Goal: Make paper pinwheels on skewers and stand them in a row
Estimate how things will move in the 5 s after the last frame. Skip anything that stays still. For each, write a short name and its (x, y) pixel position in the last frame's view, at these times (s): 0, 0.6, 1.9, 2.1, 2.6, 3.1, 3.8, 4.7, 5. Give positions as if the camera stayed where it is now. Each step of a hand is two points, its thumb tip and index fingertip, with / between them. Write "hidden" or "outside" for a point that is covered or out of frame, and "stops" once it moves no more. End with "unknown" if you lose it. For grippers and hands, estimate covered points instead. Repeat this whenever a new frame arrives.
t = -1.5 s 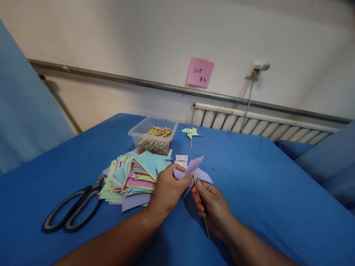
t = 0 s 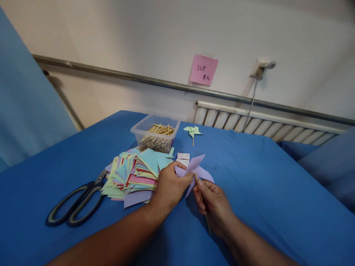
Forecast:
purple paper pinwheel: (194, 171) (194, 171) (195, 172) (195, 172) (196, 172) (195, 171) (196, 171) (199, 165) (208, 142)
wooden skewer: (203, 204) (203, 203) (204, 203) (204, 204) (204, 204) (206, 203) (202, 207) (204, 199) (211, 170)
left hand: (193, 174)/(188, 174) (193, 174)/(188, 173) (194, 174)/(189, 174) (193, 175)/(189, 174) (193, 176)/(190, 174) (194, 175)/(190, 175) (196, 175)/(190, 175) (199, 170)/(194, 169) (210, 148)/(205, 147)
right hand: (199, 179)/(196, 192) (199, 180)/(197, 192) (196, 183)/(199, 193) (195, 183)/(198, 193) (194, 184)/(199, 194) (207, 176)/(197, 186) (200, 181)/(196, 190) (204, 173)/(197, 183) (213, 150)/(208, 159)

